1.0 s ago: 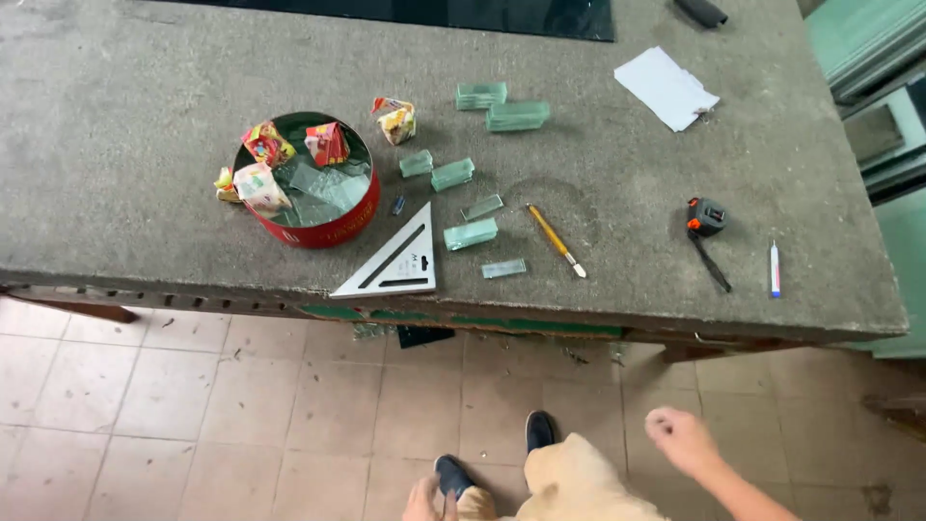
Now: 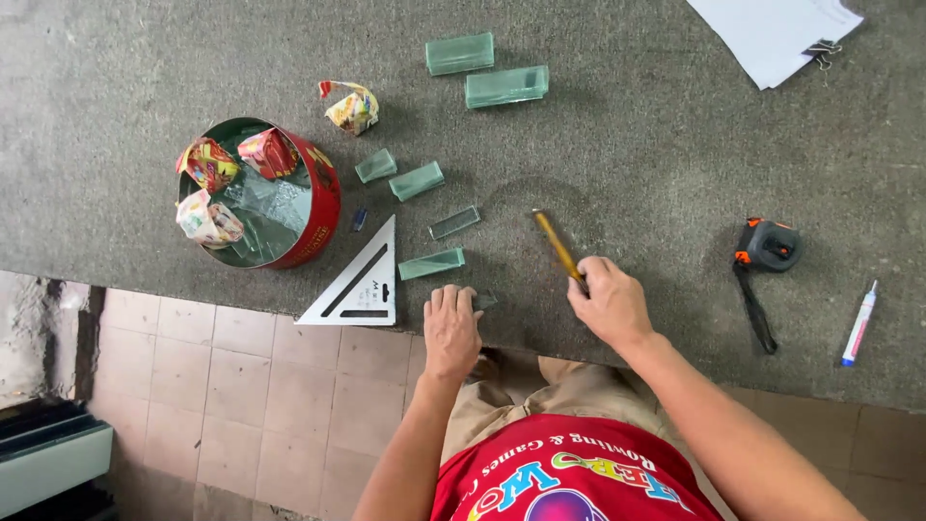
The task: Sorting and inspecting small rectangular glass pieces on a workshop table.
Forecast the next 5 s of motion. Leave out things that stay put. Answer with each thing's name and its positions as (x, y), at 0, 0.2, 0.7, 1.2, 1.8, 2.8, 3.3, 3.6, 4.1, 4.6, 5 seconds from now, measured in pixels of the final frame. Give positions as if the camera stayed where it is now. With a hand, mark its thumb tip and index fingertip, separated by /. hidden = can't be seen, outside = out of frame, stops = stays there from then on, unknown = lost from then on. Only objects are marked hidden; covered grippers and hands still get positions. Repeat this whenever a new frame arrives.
yellow-handled glass cutter: (560, 250) (620, 241) (631, 241) stops
thin clear glass strip: (475, 304) (486, 305) (466, 214) (477, 226) (506, 216) (531, 246) (527, 244) (471, 205) (411, 188) (401, 171) (405, 170)
thin clear glass strip: (475, 304) (486, 305) (465, 214) (474, 227) (468, 212) (455, 220) (460, 222) (451, 214) stops
left hand: (481, 311)/(471, 296) (483, 304)/(477, 294) (455, 201)/(471, 198) (462, 219)/(482, 217) (453, 202)/(465, 196) (444, 230)/(439, 203) (450, 230)/(447, 212) (421, 199)/(425, 199) (389, 197)/(391, 179) (391, 197)/(374, 163) (393, 188)/(382, 165)
right hand: (572, 281)/(584, 273) (622, 269)/(635, 264) (522, 260)/(555, 201) (442, 254)/(461, 161) (476, 247)/(510, 171) (507, 267)/(533, 212) (502, 262)/(531, 208) (432, 220)/(471, 166) (419, 191)/(414, 171) (410, 169)/(408, 153) (414, 174)/(412, 149)

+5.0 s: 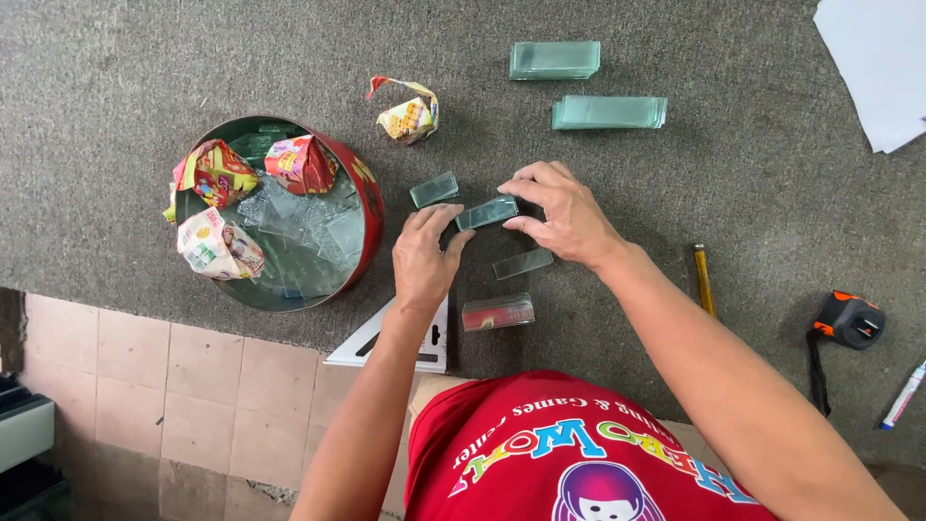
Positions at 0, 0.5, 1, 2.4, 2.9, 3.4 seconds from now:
yellow-handled glass cutter: (705, 287) (705, 287) (705, 287) outside outside outside
white marker pen: (904, 395) (904, 395) (904, 395) hidden hidden (695, 326)
small blue marker cap: (418, 252) (418, 252) (418, 252) (418, 252) (418, 252) (453, 271)
left hand: (471, 233)/(461, 205) (472, 235)/(469, 199) (468, 234)/(469, 205) (517, 333)/(515, 292) (429, 305)/(421, 287) (457, 280)/(451, 266)
right hand: (505, 223)/(504, 192) (507, 227)/(499, 198) (504, 223)/(507, 208) outside unknown

